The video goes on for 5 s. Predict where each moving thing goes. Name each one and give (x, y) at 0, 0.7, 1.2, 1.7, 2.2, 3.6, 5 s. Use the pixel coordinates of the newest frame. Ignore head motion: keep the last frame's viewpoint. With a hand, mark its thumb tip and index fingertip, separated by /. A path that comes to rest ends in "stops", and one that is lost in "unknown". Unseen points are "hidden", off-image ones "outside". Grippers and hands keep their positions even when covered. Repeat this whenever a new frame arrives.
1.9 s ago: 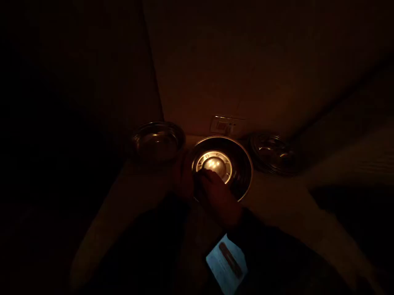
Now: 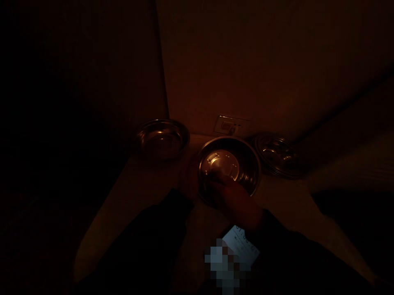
small dark cleaning cloth: (212, 184) (211, 200) (213, 198) (214, 202) (215, 203) (218, 205) (217, 206)
right hand: (213, 191)/(204, 188) (214, 204)/(204, 202) (215, 202)/(209, 203) (215, 210)/(204, 204) (220, 210)/(208, 205) (222, 213)/(211, 206) (223, 214)/(216, 209)

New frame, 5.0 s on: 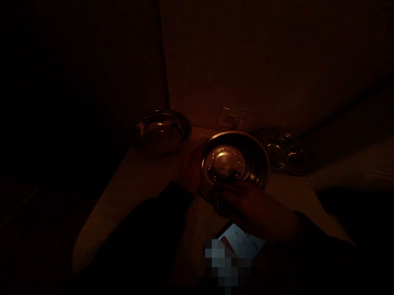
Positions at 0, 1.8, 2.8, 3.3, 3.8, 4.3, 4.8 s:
deep stainless steel bowl: (235, 167) hidden (230, 155) stops
small dark cleaning cloth: (217, 200) (210, 179) (209, 181) (218, 185) (207, 183) (223, 187) (217, 186)
right hand: (223, 209)/(216, 203) (213, 189)/(206, 180) (213, 190)/(207, 190) (220, 193)/(217, 196) (210, 190)/(204, 189) (224, 192)/(221, 196) (219, 191)/(215, 194)

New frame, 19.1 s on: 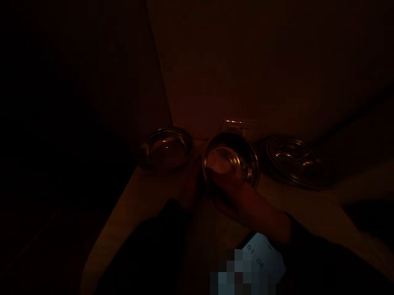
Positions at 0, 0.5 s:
small dark cleaning cloth: (214, 184) (203, 184)
left hand: (201, 158)/(214, 158) (191, 162)/(201, 159)
right hand: (214, 198)/(204, 173) (208, 206)/(198, 183)

